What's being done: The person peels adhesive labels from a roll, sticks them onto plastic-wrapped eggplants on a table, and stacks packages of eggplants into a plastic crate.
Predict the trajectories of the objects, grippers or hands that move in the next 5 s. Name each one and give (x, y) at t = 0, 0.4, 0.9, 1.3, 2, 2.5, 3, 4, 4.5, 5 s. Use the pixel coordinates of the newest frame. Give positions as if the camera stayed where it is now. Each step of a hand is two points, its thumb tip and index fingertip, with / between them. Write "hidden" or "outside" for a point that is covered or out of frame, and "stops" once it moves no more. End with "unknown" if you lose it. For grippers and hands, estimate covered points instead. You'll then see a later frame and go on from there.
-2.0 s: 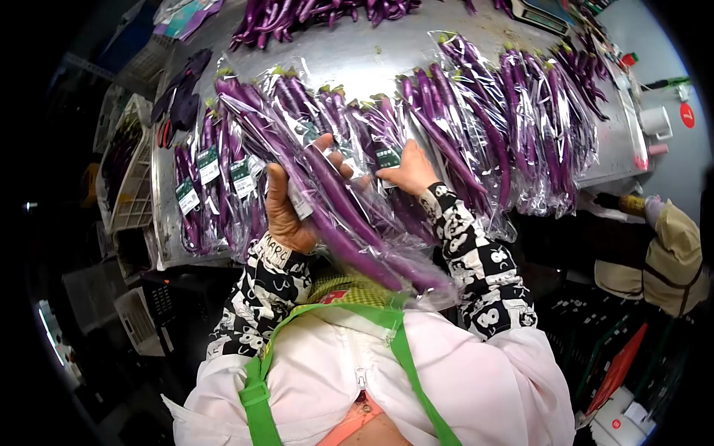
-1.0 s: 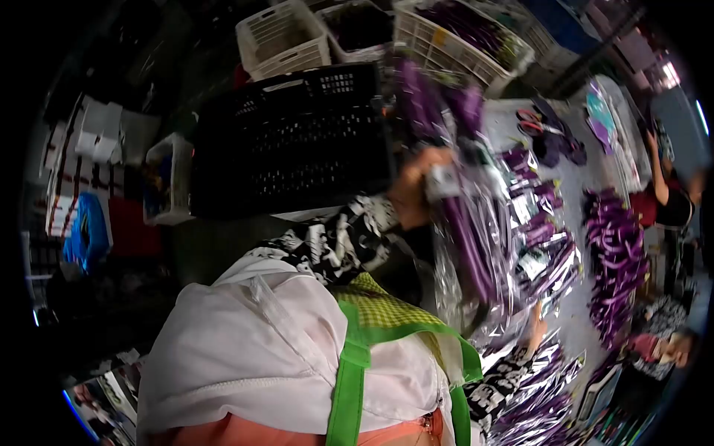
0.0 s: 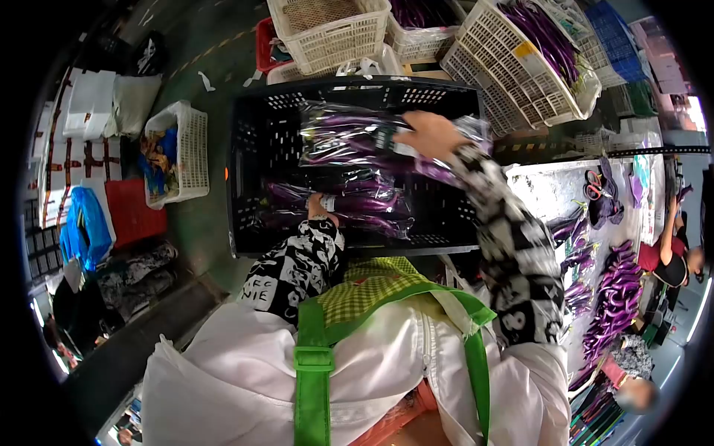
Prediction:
wrapped eggplant pack: (335, 206) (353, 196) (357, 174) stops
wrapped eggplant pack: (379, 139) (361, 137) (374, 137) stops
wrapped eggplant pack: (545, 312) (545, 312) (545, 312) (545, 312) (537, 315) (534, 310) (552, 336) (401, 186) (336, 196) (359, 203)
wrapped eggplant pack: (534, 338) (534, 338) (534, 338) (534, 338) (534, 338) (525, 340) (547, 355) (571, 340) (446, 168) (378, 154)
left hand: (320, 191)/(329, 195) (334, 183)/(343, 182) (381, 199)/(375, 188) (382, 142)/(384, 121) (548, 301)/(543, 294) (564, 303)/(557, 305) (572, 342)/(564, 337) (355, 159)/(361, 159) (324, 188)/(325, 186) (345, 192)/(347, 198)
right hand: (396, 136)/(407, 122) (409, 152)/(428, 137) (405, 190)/(409, 190) (520, 262)/(532, 258) (551, 322)/(544, 325) (542, 347)/(536, 354) (562, 364)/(560, 363) (580, 347)/(571, 359) (484, 190)/(491, 184) (414, 177)/(427, 158)

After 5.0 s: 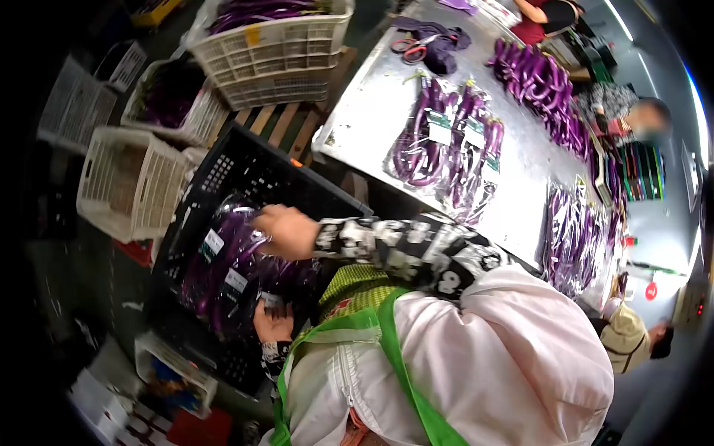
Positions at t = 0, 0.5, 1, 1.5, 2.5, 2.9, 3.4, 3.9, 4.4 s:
wrapped eggplant pack: (271, 299) hidden hidden hidden (288, 326) hidden hidden hidden hidden
wrapped eggplant pack: (243, 251) (235, 268) (235, 268) (235, 268) (235, 268) hidden hidden hidden hidden
wrapped eggplant pack: (426, 132) (426, 132) (426, 132) (431, 140) (417, 194) (268, 329) (258, 289) hidden hidden
wrapped eggplant pack: (465, 145) (465, 145) (465, 145) (465, 145) (425, 124) (244, 291) (246, 261) hidden hidden
wrapped eggplant pack: (486, 173) (486, 173) (486, 173) (482, 180) (471, 127) (231, 257) (221, 246) hidden hidden
left hand: (259, 299)/(267, 298) (415, 143)/(398, 129) (453, 135)/(443, 103) (439, 127)/(424, 123) (431, 181)/(411, 161) (246, 337)/(240, 326) (264, 280)/(260, 273) (453, 232)/(448, 233) (550, 281)/(558, 285)
right hand: (266, 251)/(258, 226) (455, 125)/(478, 106) (486, 166)/(503, 149) (489, 177)/(503, 176) (493, 142)/(467, 114) (233, 276)/(203, 267) (360, 261)/(349, 248) (534, 303)/(528, 301) (545, 297)/(534, 295)

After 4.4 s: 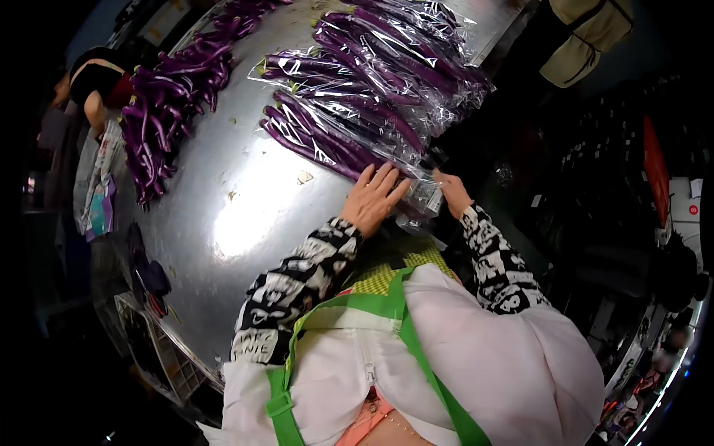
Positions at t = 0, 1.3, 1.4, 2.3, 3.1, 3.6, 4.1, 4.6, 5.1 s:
strip of adhesive labels: (424, 197) (327, 230) (317, 239) (301, 255) (333, 276) (316, 269) (272, 313) (298, 309) (258, 287)
wrapped eggplant pack: (329, 145) (303, 142) (301, 135) (239, 218) (257, 193) (212, 261) (194, 274) (196, 284) (196, 284)
wrapped eggplant pack: hidden hidden hidden hidden hidden (313, 99) (314, 102) (274, 159) (239, 211)
left hand: (389, 198)/(404, 179) (314, 219)/(296, 208) (303, 225)/(288, 210) (296, 235)/(290, 228) (336, 275)/(328, 277) (309, 250)/(305, 248) (267, 287)/(261, 293) (296, 300)/(296, 292) (236, 267)/(244, 275)
right hand: (435, 169)/(426, 182) (358, 161)/(360, 119) (348, 168)/(341, 133) (298, 238)/(294, 231) (260, 190)/(266, 164) (351, 104)/(351, 92) (336, 114)/(332, 68) (265, 172)/(280, 133) (252, 264)/(248, 247)

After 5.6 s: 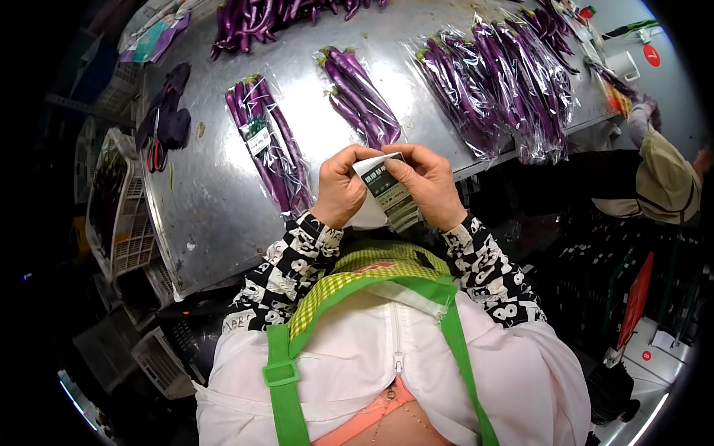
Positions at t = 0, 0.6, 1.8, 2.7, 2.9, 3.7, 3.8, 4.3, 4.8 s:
strip of adhesive labels: (385, 187) (380, 216) (415, 157) (412, 188) (420, 217) (446, 194) (447, 196) (446, 193) (443, 164)
wrapped eggplant pack: (457, 98) (457, 98) (457, 98) (457, 98) (396, 109) (344, 122) stops
wrapped eggplant pack: hidden hidden hidden hidden hidden (522, 93) (524, 90) (445, 94) (432, 91)
left hand: (383, 165)/(382, 158) (357, 217)/(349, 210) (395, 139)/(401, 149) (402, 209)/(387, 203) (406, 223)/(403, 213) (454, 189)/(445, 186) (457, 191)/(444, 190) (455, 188)/(459, 181) (451, 139)/(449, 139)
right hand: (389, 166)/(382, 152) (361, 88)/(365, 83) (432, 137)/(428, 116) (410, 111)/(411, 108) (386, 95)/(394, 84) (525, 99)/(546, 99) (523, 92)/(537, 97) (443, 115)/(466, 109) (454, 143)/(447, 130)

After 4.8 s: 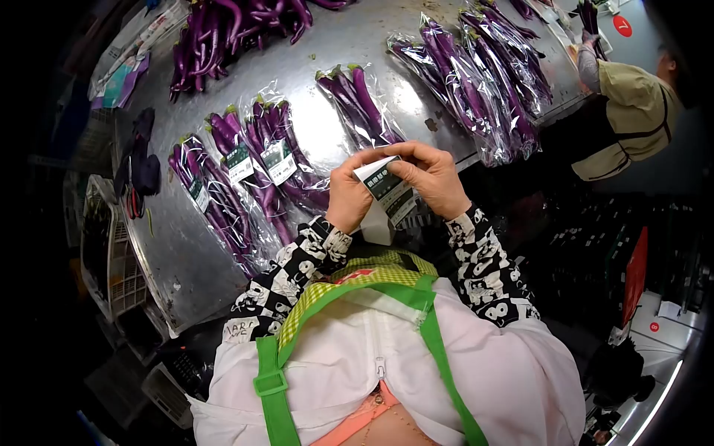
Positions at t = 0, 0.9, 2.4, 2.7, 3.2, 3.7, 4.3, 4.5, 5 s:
strip of adhesive labels: (385, 190) (405, 229) (398, 185) (402, 188) (393, 187) (407, 197) (393, 209) (417, 210) (430, 235)
wrapped eggplant pack: (363, 115) (328, 140) (327, 133) stops
wrapped eggplant pack: hidden hidden (398, 115) (398, 115) (398, 115) (407, 129) (388, 135) (383, 128) (297, 103)
green and white label: hidden hidden hidden hidden (421, 129) (441, 108) (395, 130) (393, 126) (300, 91)
left hand: (391, 161)/(390, 161) (409, 227)/(399, 219) (399, 167)/(394, 172) (404, 170)/(394, 179) (389, 194)/(380, 192) (405, 173)/(407, 167) (379, 196)/(386, 188) (420, 202)/(417, 193) (433, 236)/(427, 228)
right hand: (392, 166)/(385, 153) (314, 117)/(321, 96) (407, 168)/(397, 147) (413, 168)/(406, 161) (432, 104)/(428, 106) (443, 88)/(439, 89) (401, 119)/(417, 114) (387, 122)/(393, 126) (311, 77)/(321, 78)

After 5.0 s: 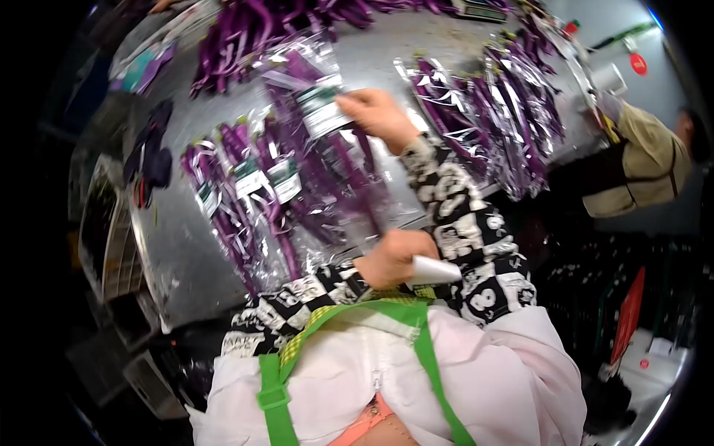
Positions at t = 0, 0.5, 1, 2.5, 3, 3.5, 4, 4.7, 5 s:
strip of adhesive labels: (435, 270) (418, 225) (420, 198) (454, 212) (461, 224) (446, 209) (448, 207) (446, 251) (475, 246)
wrapped eggplant pack: (318, 123) (283, 159) stops
wrapped eggplant pack: (448, 117) (441, 112) (418, 128) stops
wrapped eggplant pack: hidden hidden hidden (528, 133) (522, 123) (448, 141) (459, 142) (459, 142) (439, 146)
green and white label: (322, 110) (278, 142) stops
left hand: (438, 271)/(433, 263) (423, 214)/(422, 212) (411, 178)/(414, 176) (465, 210)/(463, 194) (468, 222)/(464, 216) (448, 201)/(452, 200) (453, 194)/(451, 201) (423, 243)/(417, 236) (469, 240)/(467, 233)
right hand: (337, 100)/(345, 100) (441, 156)/(460, 117) (438, 173)/(429, 151) (479, 122)/(504, 106) (526, 113)/(536, 116) (451, 166)/(465, 153) (467, 194)/(463, 181) (448, 129)/(445, 127) (423, 132)/(432, 118)

